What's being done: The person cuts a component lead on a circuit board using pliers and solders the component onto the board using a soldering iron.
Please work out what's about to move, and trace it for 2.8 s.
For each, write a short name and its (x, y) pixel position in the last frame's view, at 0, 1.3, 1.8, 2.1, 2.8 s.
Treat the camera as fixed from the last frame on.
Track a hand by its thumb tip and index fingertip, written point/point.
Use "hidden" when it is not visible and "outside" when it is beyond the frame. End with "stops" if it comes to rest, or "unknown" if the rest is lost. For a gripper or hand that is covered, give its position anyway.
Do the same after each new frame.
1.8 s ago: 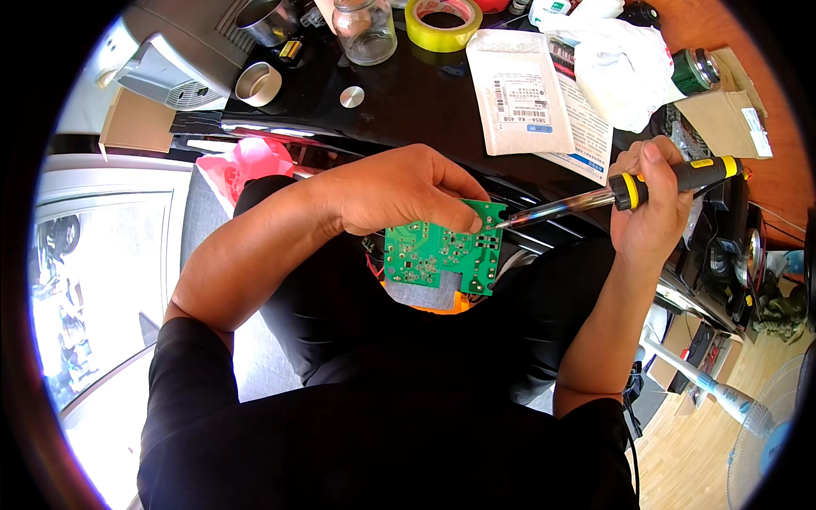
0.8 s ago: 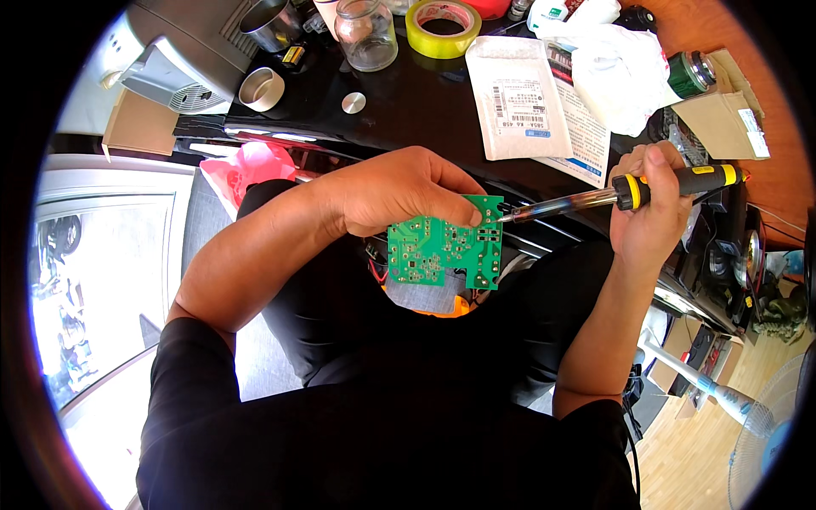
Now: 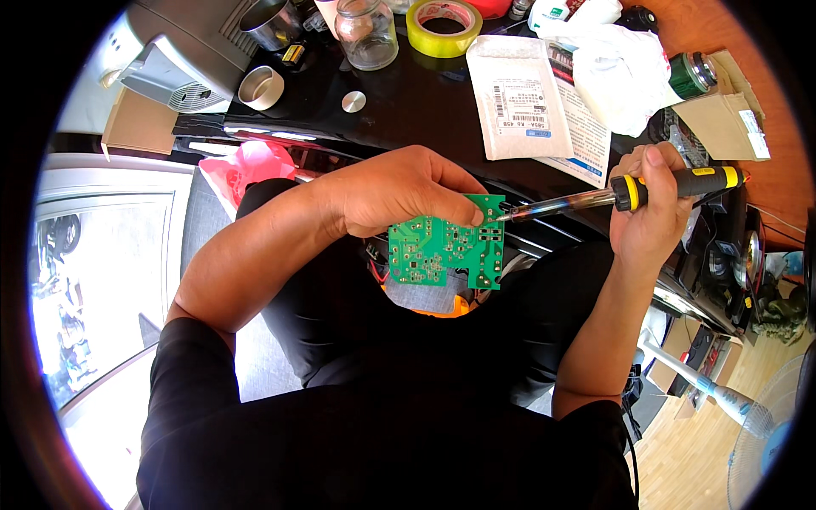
green circuit board: (446, 242) (446, 242) (447, 229) (445, 219) (439, 198)
black and yellow soldering iron: (620, 194) (618, 192) (640, 158) (644, 154) (648, 159)
left hand: (481, 220)/(488, 212) (477, 223)/(486, 205) (476, 207)/(487, 192) (473, 196)/(488, 177) (460, 162)/(478, 156)
right hand: (648, 152)/(643, 170) (647, 150)/(642, 169) (698, 153)/(670, 159) (704, 155)/(673, 159) (710, 161)/(677, 162)

